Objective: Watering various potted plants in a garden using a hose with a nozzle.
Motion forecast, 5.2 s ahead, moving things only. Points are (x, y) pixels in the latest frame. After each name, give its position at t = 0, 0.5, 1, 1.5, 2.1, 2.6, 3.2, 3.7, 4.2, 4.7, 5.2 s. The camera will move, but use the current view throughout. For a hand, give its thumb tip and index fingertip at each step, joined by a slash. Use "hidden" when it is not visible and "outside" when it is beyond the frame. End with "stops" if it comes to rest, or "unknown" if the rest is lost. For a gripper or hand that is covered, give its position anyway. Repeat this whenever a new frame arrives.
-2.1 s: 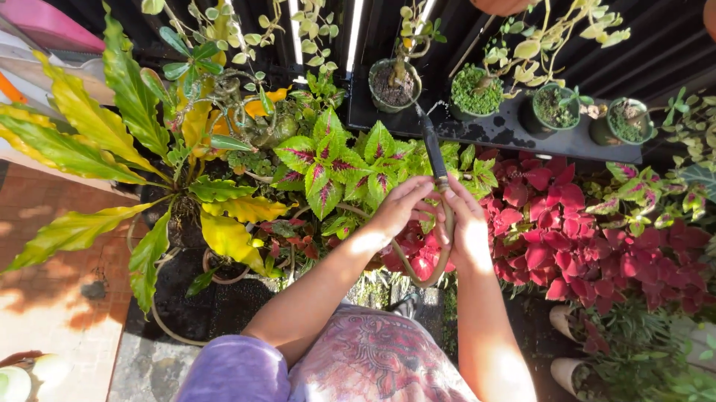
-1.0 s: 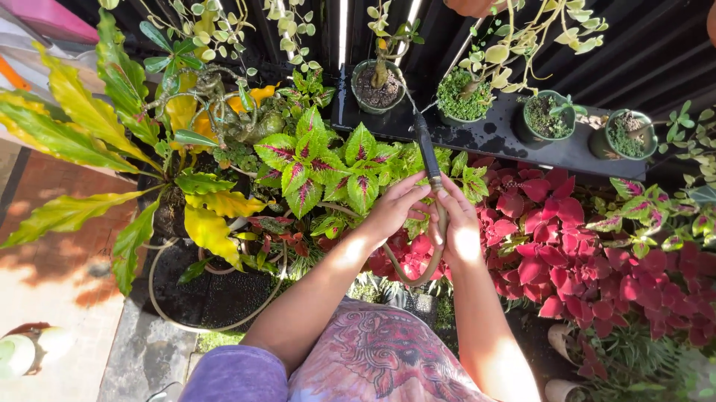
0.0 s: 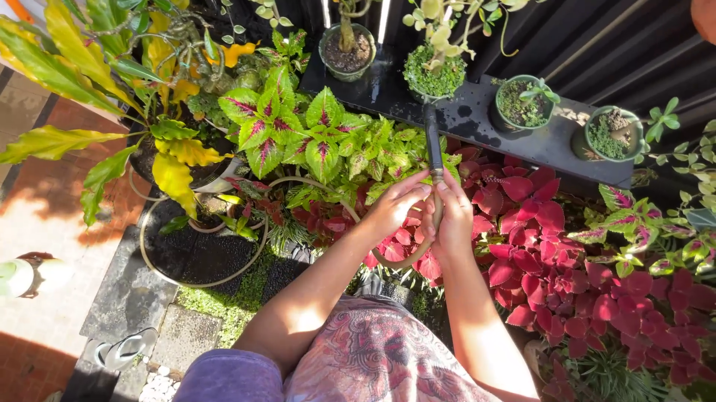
garden hose with black nozzle: (434, 155) (455, 168) (448, 163) (448, 161) (431, 162) (430, 175) (404, 156) (398, 163) (384, 163) (378, 162) (398, 164)
left hand: (429, 190)/(431, 174) (447, 202)/(450, 186) (446, 202)/(447, 188) (448, 192)/(445, 182) (437, 188)/(438, 189) (425, 197)/(429, 201) (389, 190)/(395, 218) (377, 194)/(380, 220) (362, 197)/(365, 225) (359, 194)/(362, 223) (391, 201)/(393, 226)
right hand: (443, 184)/(441, 167) (460, 198)/(459, 178) (455, 193)/(454, 174) (452, 188)/(452, 169) (434, 192)/(432, 173) (452, 140)/(427, 141) (421, 123)/(404, 128) (422, 127)/(410, 131) (406, 129)/(390, 127) (400, 123)/(385, 127) (409, 121)/(404, 133)

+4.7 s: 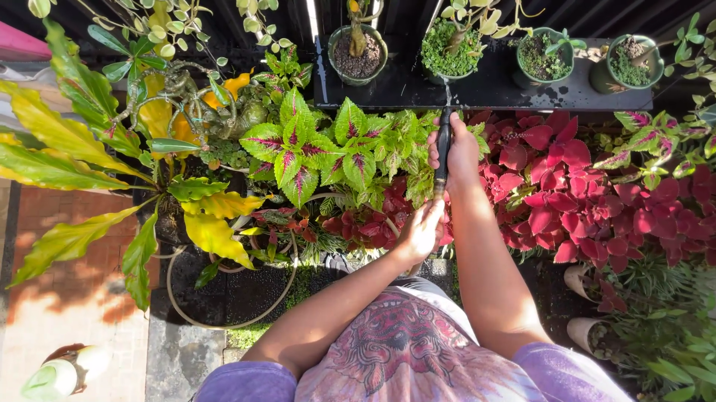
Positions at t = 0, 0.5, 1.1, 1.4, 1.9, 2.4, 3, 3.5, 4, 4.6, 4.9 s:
garden hose with black nozzle: (442, 159) (462, 155) (484, 154) (487, 156) (486, 156) (484, 158) (483, 158) (489, 157) (492, 160) (497, 164) (500, 162)
left hand: (435, 197)/(443, 223) (467, 193)/(475, 216) (487, 194)/(497, 213) (493, 194)/(503, 212) (492, 194)/(502, 212) (489, 194)/(499, 212) (494, 194)/(505, 212) (495, 194)/(505, 213) (499, 197)/(509, 214) (507, 200)/(514, 219) (506, 200)/(514, 219)
right hand: (454, 114)/(435, 122) (462, 109)/(456, 122) (490, 110)/(466, 118) (484, 113)/(480, 122) (490, 114)/(470, 120) (480, 117)/(483, 121) (481, 118)/(460, 126) (494, 117)/(469, 123) (496, 122)/(473, 128) (492, 127)/(490, 131) (500, 122)/(494, 129)

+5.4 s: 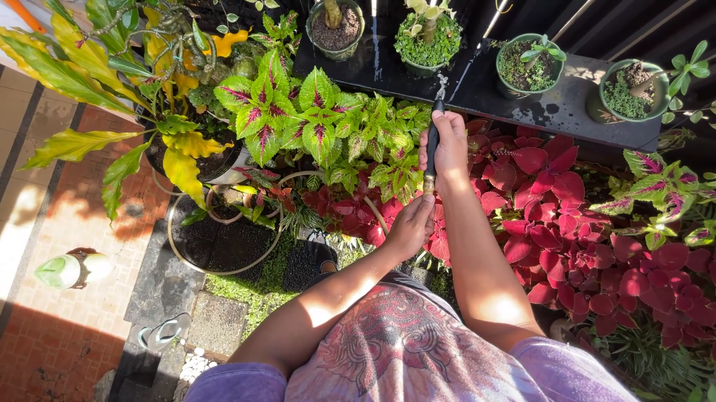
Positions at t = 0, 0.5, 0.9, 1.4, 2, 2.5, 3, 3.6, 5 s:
right hand: (437, 112)/(438, 117) (434, 113)/(435, 117) (436, 114)/(433, 118) (449, 112)/(428, 121) (450, 114)/(429, 122) (445, 110)/(420, 119) (443, 109)/(426, 117) (436, 107)/(415, 115) (439, 104)/(421, 113)

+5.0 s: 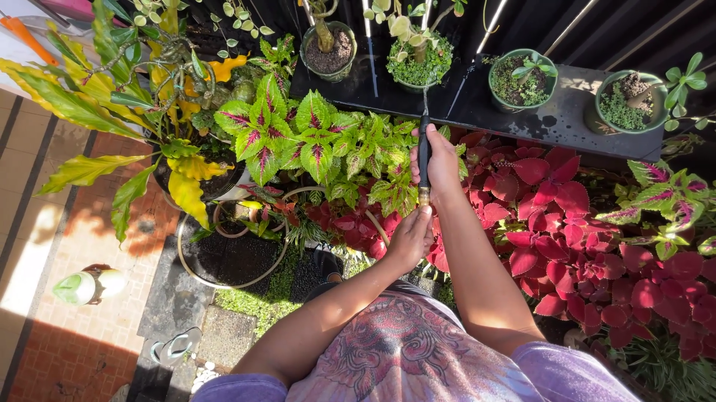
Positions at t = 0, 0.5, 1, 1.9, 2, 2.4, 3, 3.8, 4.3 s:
garden hose with black nozzle: (423, 165) (423, 153) (419, 147) (415, 145) (409, 137) (365, 63) (325, 37) outside outside
left hand: (425, 207)/(431, 228) (419, 192)/(426, 218) (421, 189)/(428, 212) (413, 188)/(419, 213) (403, 178)/(412, 201) (360, 146)/(371, 169) (330, 125)/(344, 159) outside/(184, 39) outside/(154, 7)
right hand: (430, 125)/(413, 133) (434, 112)/(416, 118) (427, 104)/(409, 108) (421, 110)/(419, 97) (409, 119)/(425, 103) (356, 74)/(387, 15) (317, 51)/outside outside outside

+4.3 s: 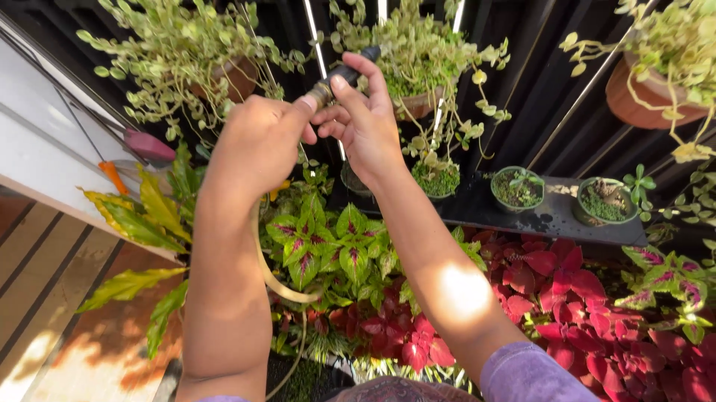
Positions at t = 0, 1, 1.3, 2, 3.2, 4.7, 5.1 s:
garden hose with black nozzle: (333, 82) (312, 36) (302, 12) (314, 36) (309, 53) (326, 10) (330, 10)
left hand: (314, 94)/(318, 149) (284, 41)/(288, 64) (267, 26)/(270, 44) (283, 49)/(278, 64) (284, 71)/(288, 70) (294, 45)/(293, 46) (299, 43)/(298, 45)
right hand: (333, 83)/(343, 61) (332, 26)/(347, 23) (316, 2)/outside (334, 23)/(350, 17) (322, 42)/(338, 30) (325, 4)/outside (329, 5)/outside

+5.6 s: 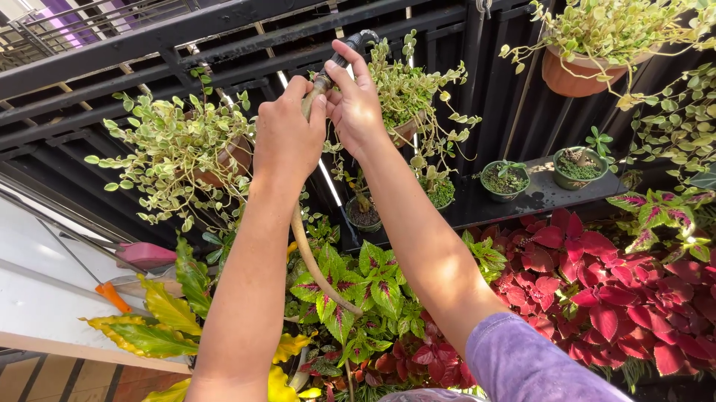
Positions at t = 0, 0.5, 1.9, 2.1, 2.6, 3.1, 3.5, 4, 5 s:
garden hose with black nozzle: (332, 68) (337, 76) (345, 93) (344, 98) (340, 113) (331, 122) (328, 129) (320, 129) (312, 133)
left hand: (318, 98)/(315, 101) (325, 102)/(322, 106) (330, 121)/(326, 121) (328, 126)/(325, 129) (322, 135)/(319, 137) (311, 145)/(308, 142) (309, 148)/(307, 146) (301, 150)/(297, 148) (293, 154)/(292, 154)
right hand: (328, 64)/(331, 44) (338, 69)/(341, 49) (345, 87)/(351, 69) (343, 92)/(351, 75) (337, 107)/(345, 91) (329, 116)/(337, 100) (327, 123)/(336, 109) (318, 125)/(327, 110) (311, 127)/(319, 112)

